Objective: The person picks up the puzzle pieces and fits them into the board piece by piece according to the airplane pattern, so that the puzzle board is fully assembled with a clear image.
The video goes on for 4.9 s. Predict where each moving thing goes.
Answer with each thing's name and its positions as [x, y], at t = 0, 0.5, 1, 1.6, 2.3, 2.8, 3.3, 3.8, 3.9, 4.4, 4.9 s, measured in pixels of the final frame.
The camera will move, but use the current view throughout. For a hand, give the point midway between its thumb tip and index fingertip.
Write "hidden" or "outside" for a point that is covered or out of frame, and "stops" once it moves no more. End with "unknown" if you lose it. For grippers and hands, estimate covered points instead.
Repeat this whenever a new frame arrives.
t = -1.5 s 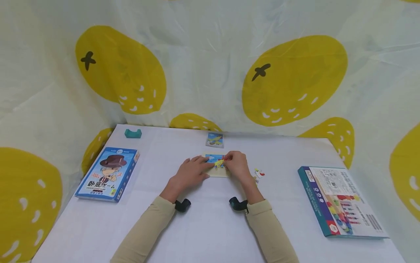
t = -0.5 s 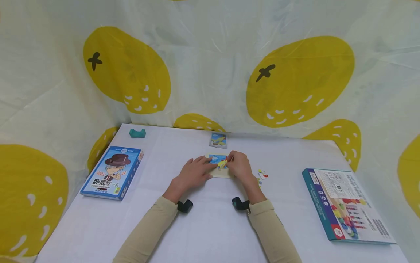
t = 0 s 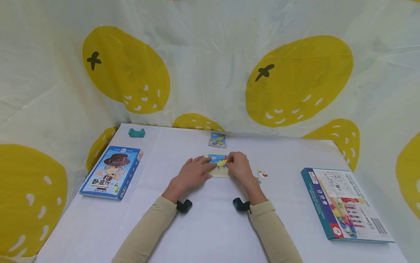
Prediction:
white and red puzzle piece: [262, 175] [262, 175] [262, 175] [262, 175] [262, 173] [261, 173] [251, 166] [225, 168] [221, 168] [215, 170] [212, 171]
right hand: [231, 164] [232, 164] [238, 163] [262, 171] [265, 175] [265, 173] [255, 167] [231, 167] [228, 168] [219, 168] [217, 169]

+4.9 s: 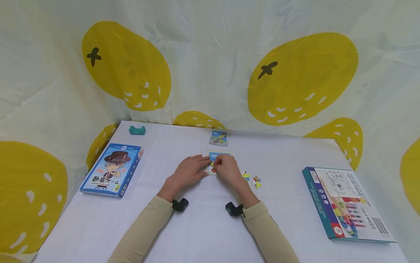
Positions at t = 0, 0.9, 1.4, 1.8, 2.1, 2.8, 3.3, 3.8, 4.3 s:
right hand: [218, 168] [221, 168] [230, 165] [245, 167] [249, 172] [259, 182] [261, 185] [262, 184] [260, 174]

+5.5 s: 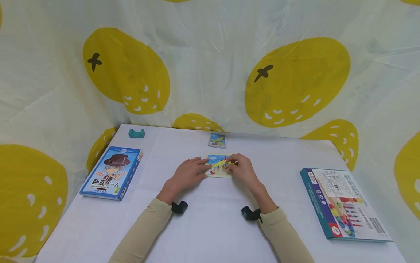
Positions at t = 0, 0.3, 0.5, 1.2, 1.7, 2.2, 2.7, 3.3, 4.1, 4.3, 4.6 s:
yellow and red puzzle piece: [230, 165] [222, 169] [218, 170] stops
yellow puzzle piece with blue tips: [245, 178] [245, 178] [245, 178] [245, 178] [245, 178] [245, 178] [245, 178] [245, 178] [245, 176] [243, 175] [237, 173]
right hand: [231, 166] [225, 166] [223, 167] [222, 171] [222, 171] [224, 171] [232, 170] [245, 177] [249, 176] [248, 173] [244, 172]

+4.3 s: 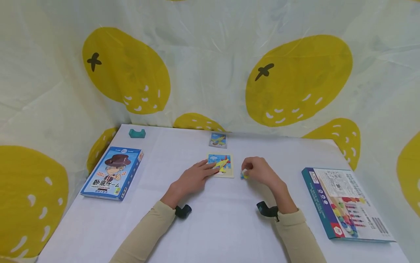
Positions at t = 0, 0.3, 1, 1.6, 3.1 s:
yellow puzzle piece with blue tips: [244, 175] [238, 173] [228, 171] stops
right hand: [249, 173] [245, 172] [236, 168] [233, 168] [233, 169]

